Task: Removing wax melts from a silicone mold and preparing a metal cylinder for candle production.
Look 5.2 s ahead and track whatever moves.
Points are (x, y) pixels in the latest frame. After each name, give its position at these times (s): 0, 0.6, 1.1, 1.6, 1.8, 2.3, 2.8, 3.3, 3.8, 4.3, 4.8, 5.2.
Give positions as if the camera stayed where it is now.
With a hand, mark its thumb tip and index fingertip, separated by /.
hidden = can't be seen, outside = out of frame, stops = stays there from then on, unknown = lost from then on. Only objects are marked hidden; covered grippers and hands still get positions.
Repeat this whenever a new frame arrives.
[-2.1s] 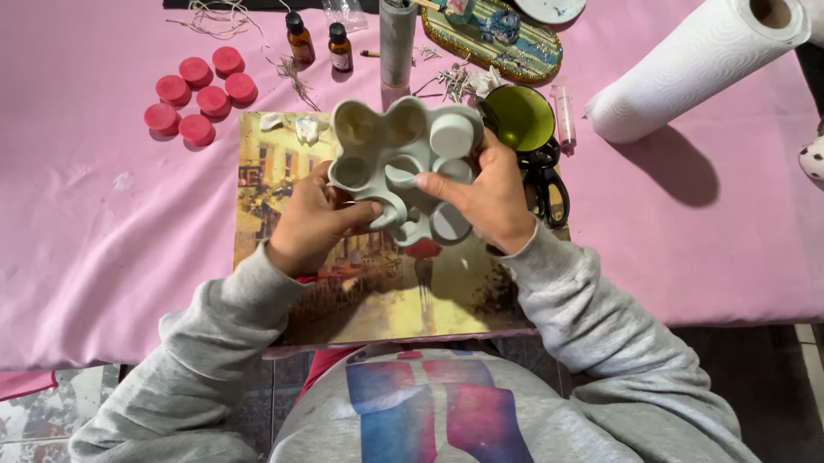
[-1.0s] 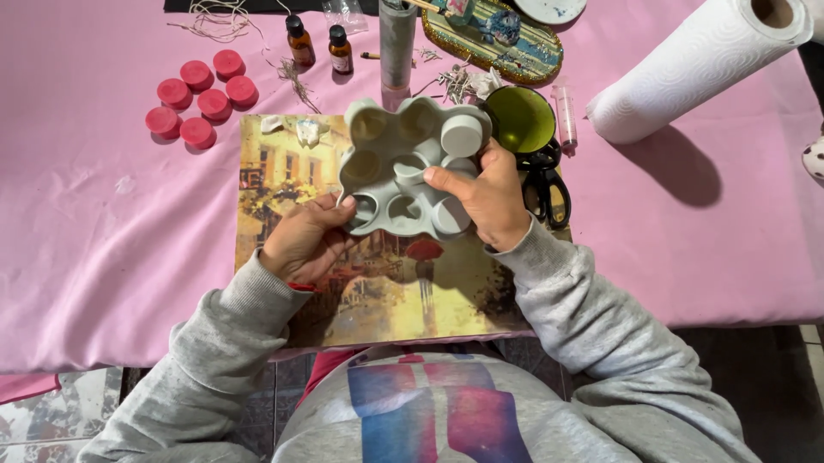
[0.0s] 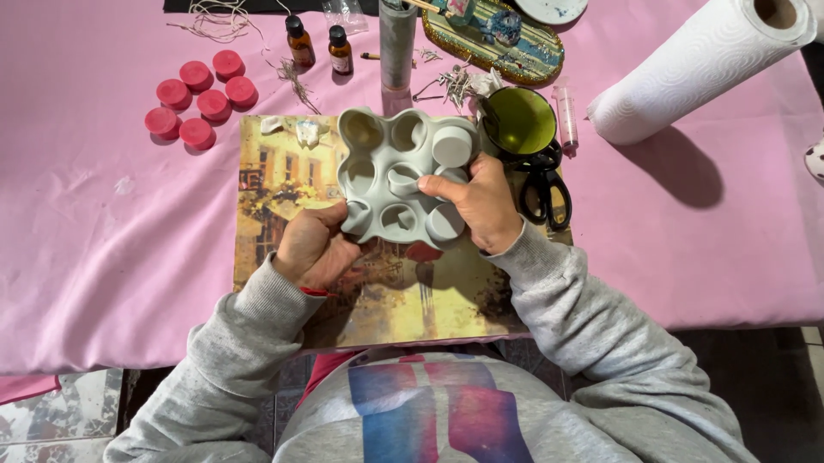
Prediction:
grey silicone mold: (406, 176) (402, 186) (405, 184) (404, 179) (407, 178) (385, 134) (391, 147) (399, 186) (402, 178) (400, 215) stops
left hand: (347, 193)/(365, 198) (361, 186)/(354, 163) (367, 180)/(360, 174) (349, 165)/(361, 173) (350, 169)/(366, 171) (338, 132)/(352, 129) (359, 163)/(358, 154) (351, 173)/(332, 131) (374, 166)/(369, 128) (361, 173)/(367, 161) (361, 184)/(366, 182) (380, 184)/(380, 172)
right hand: (416, 187)/(431, 162) (421, 189)/(422, 164) (425, 168)/(426, 154) (413, 160)/(420, 154) (415, 158)/(424, 161) (412, 125)/(419, 115) (431, 144)/(421, 146) (426, 214)/(424, 192) (427, 197)/(445, 174) (420, 187)/(425, 178) stops

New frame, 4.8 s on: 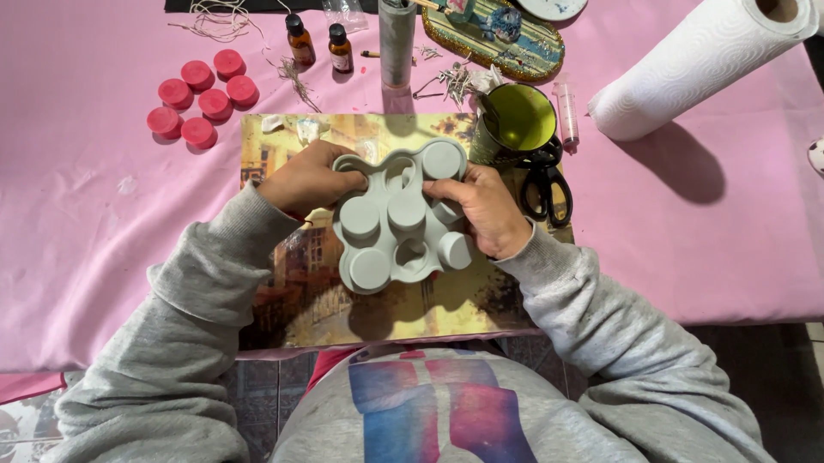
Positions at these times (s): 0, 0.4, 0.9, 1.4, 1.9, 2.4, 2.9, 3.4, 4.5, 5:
grey silicone mold: (403, 213) (404, 212) (409, 205) (406, 212) (395, 213) (397, 218) (394, 220) (401, 217) (404, 213) (385, 219)
left hand: (360, 183)/(365, 180) (379, 182)/(379, 171) (353, 160)/(357, 163) (368, 171)/(366, 161) (377, 174)/(369, 169) (383, 175)/(373, 165) (377, 169)/(372, 168) (371, 166)/(372, 167) (346, 151)/(368, 154) (372, 202)/(367, 188)
right hand: (424, 188)/(424, 173) (424, 187)/(425, 171) (425, 187)/(430, 170) (420, 167)/(426, 161) (402, 192)/(408, 167) (410, 184)/(411, 175) (412, 179)/(408, 178) (405, 195)/(417, 164) (416, 176)/(424, 157) (412, 189)/(412, 168)

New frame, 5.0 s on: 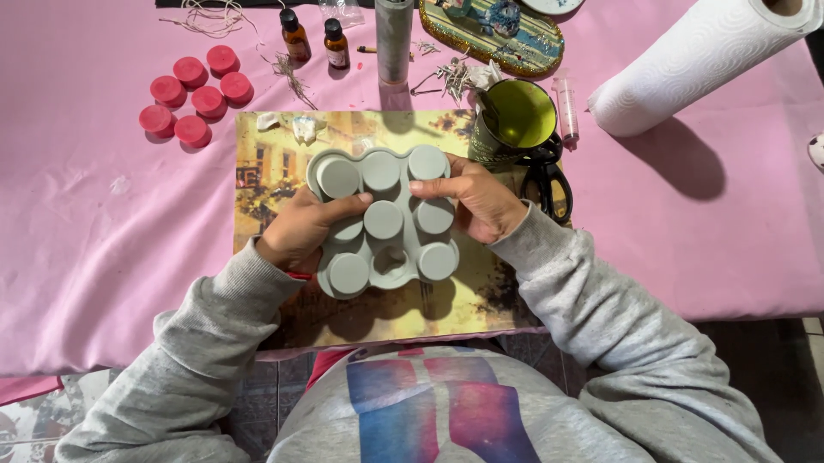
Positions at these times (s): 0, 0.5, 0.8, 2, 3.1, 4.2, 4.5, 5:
grey silicone mold: (384, 219) (369, 212) (370, 214) (387, 155) (394, 164) (368, 161) (387, 188) (396, 200)
left hand: (371, 201)/(365, 187) (351, 192)/(348, 180) (354, 195)/(349, 185) (392, 197)/(379, 183) (375, 209)/(371, 188) (337, 183)/(334, 166) (344, 177)/(356, 155) (387, 208)/(381, 185)
right hand: (411, 188)/(411, 167) (452, 157)/(427, 158) (438, 183)/(437, 171) (403, 196)/(404, 165) (423, 178)/(419, 139) (451, 191)/(431, 151) (427, 210)/(428, 165) (415, 186)/(423, 156)

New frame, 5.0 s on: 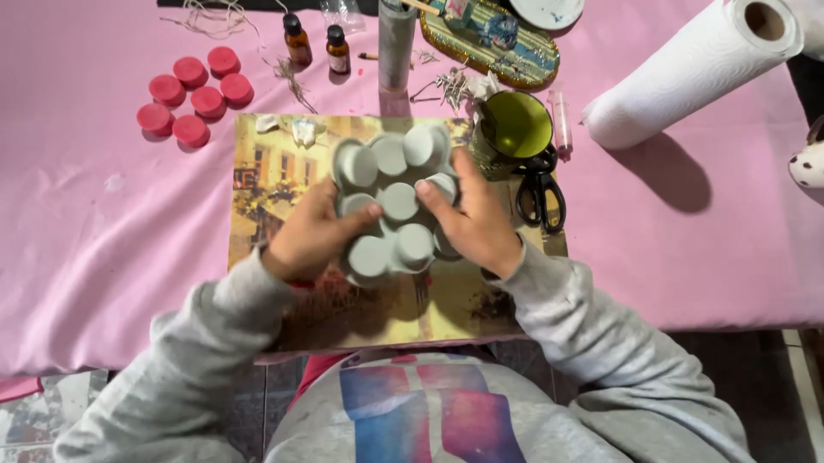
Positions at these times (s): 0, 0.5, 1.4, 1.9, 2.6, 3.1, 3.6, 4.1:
grey silicone mold: (398, 202) (397, 196) (408, 182) (411, 172) (427, 184) (403, 183) (399, 205) (400, 203)
left hand: (388, 211)/(382, 187) (386, 199)/(385, 170) (382, 171)/(368, 143) (356, 161)/(364, 177) (364, 199)/(390, 205) (374, 215)/(360, 167) (358, 218)/(324, 122) (317, 205)/(336, 146)
right hand: (417, 189)/(425, 160) (411, 185)/(419, 166) (434, 149)/(441, 119) (471, 152)/(460, 147) (489, 142)/(471, 149) (437, 193)/(438, 147) (451, 242)/(454, 219) (449, 218)/(449, 222)

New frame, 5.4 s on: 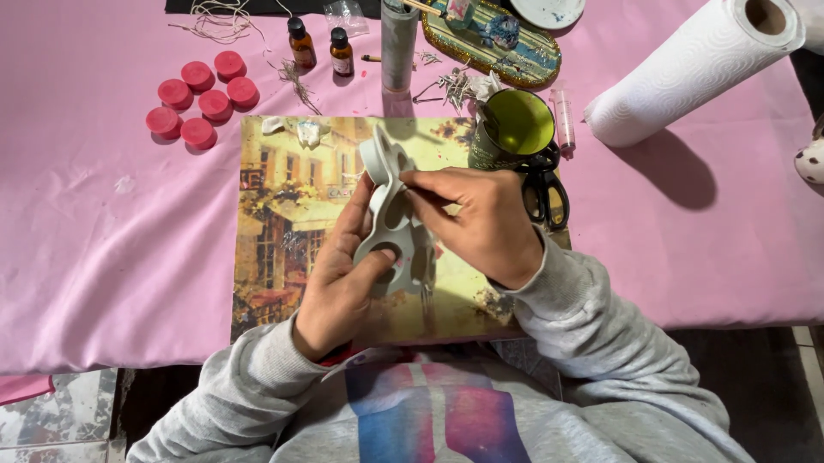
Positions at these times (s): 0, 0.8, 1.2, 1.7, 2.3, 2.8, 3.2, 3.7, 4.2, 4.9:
grey silicone mold: (395, 219) (396, 228) (393, 228) (390, 234) (391, 236) (389, 245) (392, 245) (365, 231) (379, 235) (381, 238)
left hand: (391, 258)/(370, 178) (359, 264)/(369, 183) (355, 255)/(366, 183) (348, 256)/(360, 189) (347, 259)/(357, 189) (348, 261)/(368, 194) (343, 261)/(363, 199) (308, 253)/(323, 187) (340, 259)/(359, 181) (344, 259)/(359, 183)
right hand: (413, 194)/(400, 185) (406, 186)/(401, 171) (389, 182)/(395, 173) (408, 185)/(402, 182) (428, 177)/(424, 177) (406, 200)/(398, 195) (415, 184)/(413, 179) (455, 199)/(452, 204) (409, 183)/(420, 176) (423, 183)/(408, 180)

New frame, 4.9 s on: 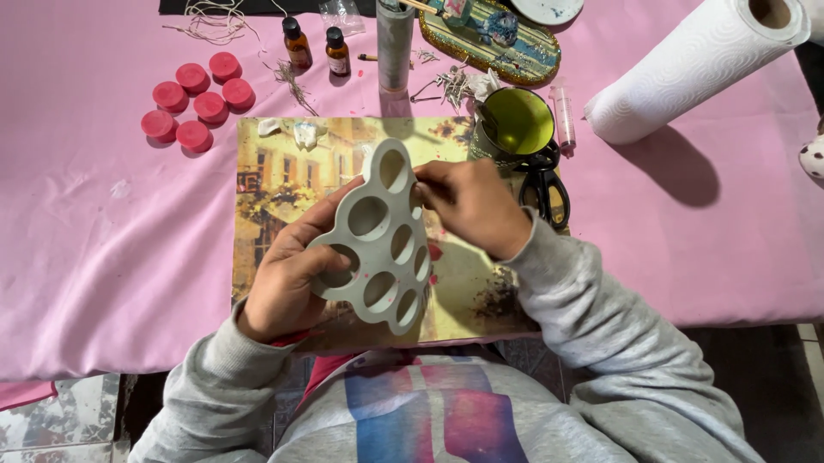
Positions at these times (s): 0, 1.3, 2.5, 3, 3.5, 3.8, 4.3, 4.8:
grey silicone mold: (380, 239) (390, 254) (385, 250) (381, 259) (382, 236) (393, 182) (388, 185) (356, 163)
left hand: (342, 261)/(357, 184) (363, 278)/(383, 201) (332, 278)/(374, 198) (327, 263)/(352, 199) (337, 268)/(362, 190) (335, 203)/(390, 162) (373, 220)/(399, 194) (293, 154)/(314, 114)
right hand: (421, 184)/(406, 181) (424, 181)/(414, 184) (423, 204)/(410, 195) (431, 197)/(437, 193) (441, 182)/(441, 176) (476, 130)/(421, 158) (421, 181)/(414, 153) (491, 134)/(416, 157)

